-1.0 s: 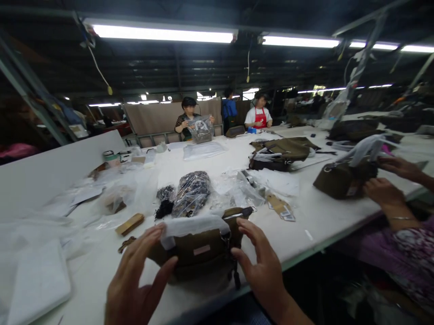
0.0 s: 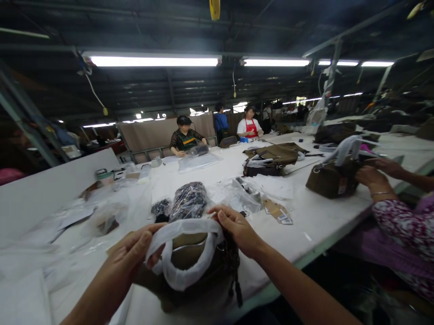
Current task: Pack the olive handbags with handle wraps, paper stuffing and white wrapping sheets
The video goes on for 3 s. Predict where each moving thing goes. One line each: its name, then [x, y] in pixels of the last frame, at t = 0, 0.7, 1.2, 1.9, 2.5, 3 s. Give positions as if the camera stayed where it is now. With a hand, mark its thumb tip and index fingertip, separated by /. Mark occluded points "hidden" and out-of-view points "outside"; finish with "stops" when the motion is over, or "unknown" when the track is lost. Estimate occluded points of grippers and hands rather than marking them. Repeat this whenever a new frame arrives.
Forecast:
olive handbag with wrapped handles: [190, 269] [189, 271] [199, 270] [191, 272] [168, 292] [173, 286]
left hand: [157, 230]/[168, 233] [173, 234]/[171, 206] [190, 266]/[191, 238] [169, 248]/[166, 257] [159, 217]/[161, 202] [151, 206]/[163, 215]
right hand: [218, 214]/[211, 216] [191, 237]/[183, 226] [213, 246]/[210, 213] [205, 223]/[198, 218] [220, 256]/[211, 247] [219, 252]/[208, 238]

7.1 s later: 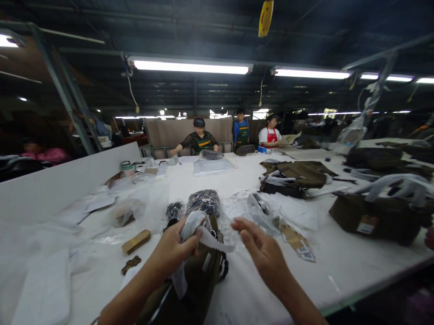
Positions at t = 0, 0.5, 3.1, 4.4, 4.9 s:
olive handbag with wrapped handles: [193, 283] [206, 269] [223, 287] hidden hidden
white serrated handle wrap strip: [214, 242] [207, 231] [207, 256] hidden hidden
left hand: [205, 231]/[203, 231] [208, 234]/[206, 231] [207, 244]/[198, 220] unknown
right hand: [241, 233]/[236, 222] [201, 239]/[204, 270] [212, 244]/[212, 232] [287, 259]/[280, 255] [305, 226]/[303, 223]

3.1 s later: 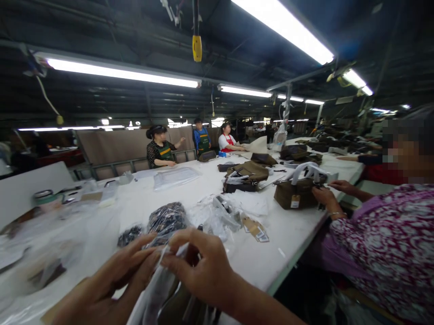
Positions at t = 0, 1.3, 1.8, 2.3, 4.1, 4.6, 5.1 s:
olive handbag with wrapped handles: [183, 302] hidden hidden [139, 302] hidden hidden [135, 324]
white serrated handle wrap strip: [155, 275] hidden hidden [144, 283] stops
right hand: [163, 261]/[163, 249] [247, 250]/[242, 248] [259, 216]/[258, 214] [220, 244]/[218, 245] [271, 226]/[273, 226] [289, 233]/[290, 235] [261, 287]/[262, 303]

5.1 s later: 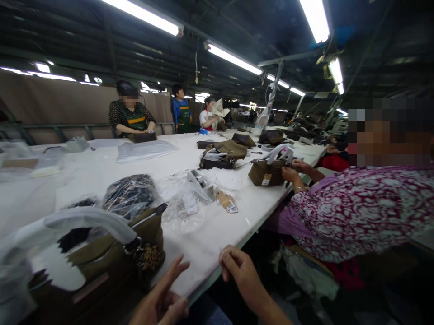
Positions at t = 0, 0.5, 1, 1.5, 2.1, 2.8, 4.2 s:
left hand: [181, 290]/[181, 253] [168, 295]/[180, 288] [170, 299]/[178, 309] [128, 279]/[129, 261] [125, 279]/[128, 261] [120, 272]/[123, 254] [133, 269]/[136, 259]
right hand: [224, 253]/[223, 266] [192, 286]/[189, 288] [164, 296]/[154, 301] [166, 235]/[156, 235] [163, 235]/[154, 236] [152, 244]/[143, 247] [159, 255]/[157, 254]

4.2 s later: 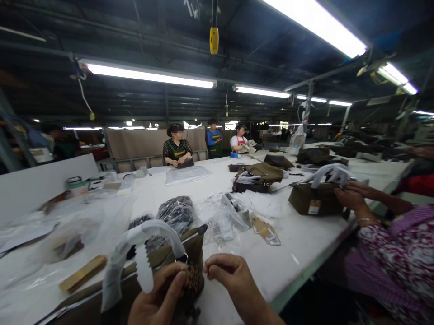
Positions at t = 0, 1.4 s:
left hand: [186, 277]/[187, 270] [193, 281]/[194, 279]
right hand: [206, 269]/[203, 268] [198, 276]/[196, 275]

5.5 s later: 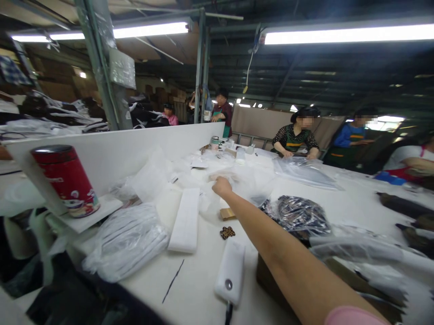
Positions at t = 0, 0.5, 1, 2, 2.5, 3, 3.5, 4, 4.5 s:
white wrapping sheet: [210, 200] [232, 181] hidden outside outside outside outside outside outside
right hand: [212, 185]/[216, 182] [230, 160]/[229, 159] unknown

